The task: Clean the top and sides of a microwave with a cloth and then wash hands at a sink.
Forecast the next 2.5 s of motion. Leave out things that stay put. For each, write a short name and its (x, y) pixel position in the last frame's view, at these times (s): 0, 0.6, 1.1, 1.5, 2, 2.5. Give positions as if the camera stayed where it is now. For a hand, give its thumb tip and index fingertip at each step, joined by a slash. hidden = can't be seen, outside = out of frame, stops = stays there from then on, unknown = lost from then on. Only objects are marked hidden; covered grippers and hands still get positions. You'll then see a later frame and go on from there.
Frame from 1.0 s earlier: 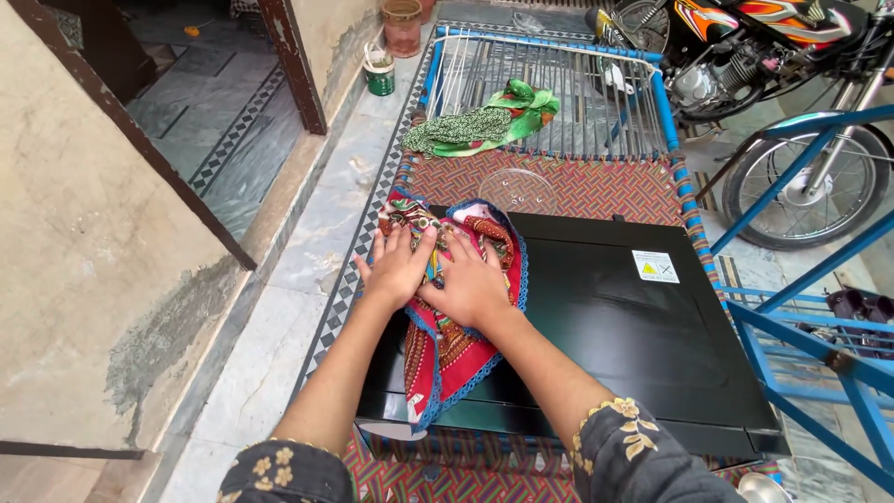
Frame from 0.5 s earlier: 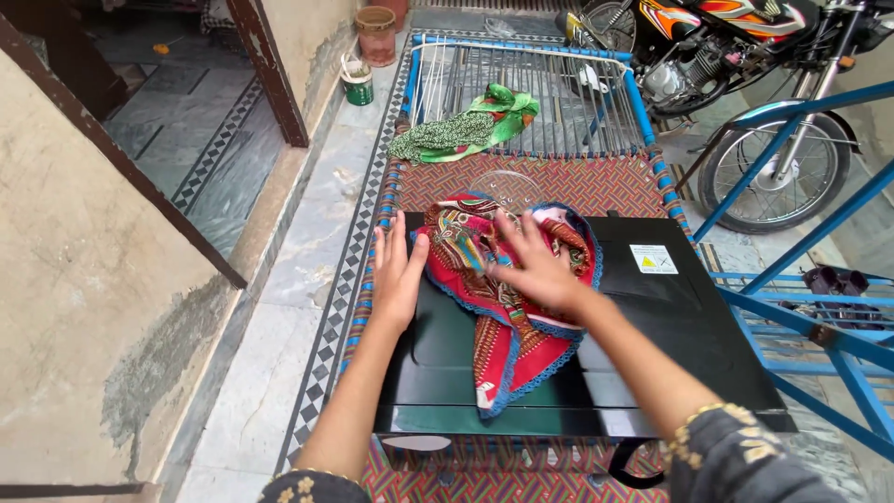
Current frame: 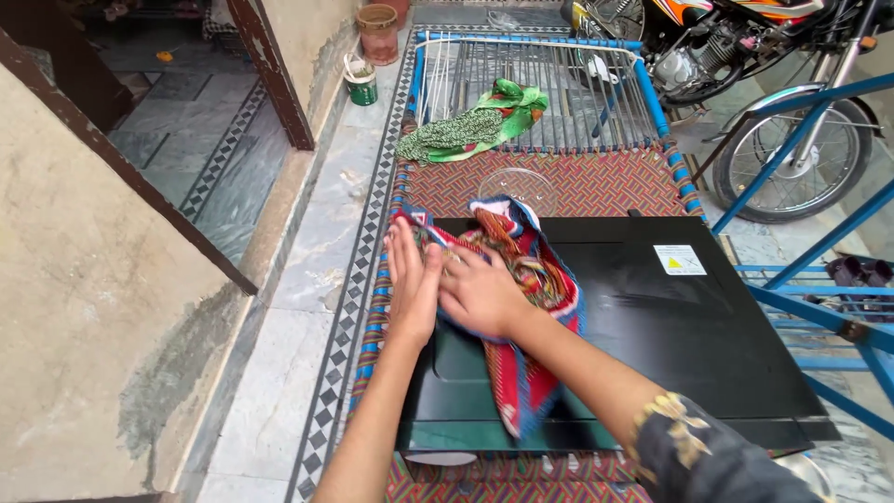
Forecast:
red patterned cloth with blue trim: (514, 300) (674, 287) (584, 329) (682, 290) (543, 364) (648, 283)
left hand: (431, 245)/(393, 221) (500, 287)/(463, 243) (497, 294)/(461, 242) (505, 293)/(464, 244) (490, 296)/(456, 247) (502, 292)/(465, 244)
right hand: (442, 307)/(435, 286) (623, 251)/(624, 233) (522, 311)/(521, 269) (652, 257)/(676, 220) (503, 343)/(513, 293) (632, 256)/(636, 222)

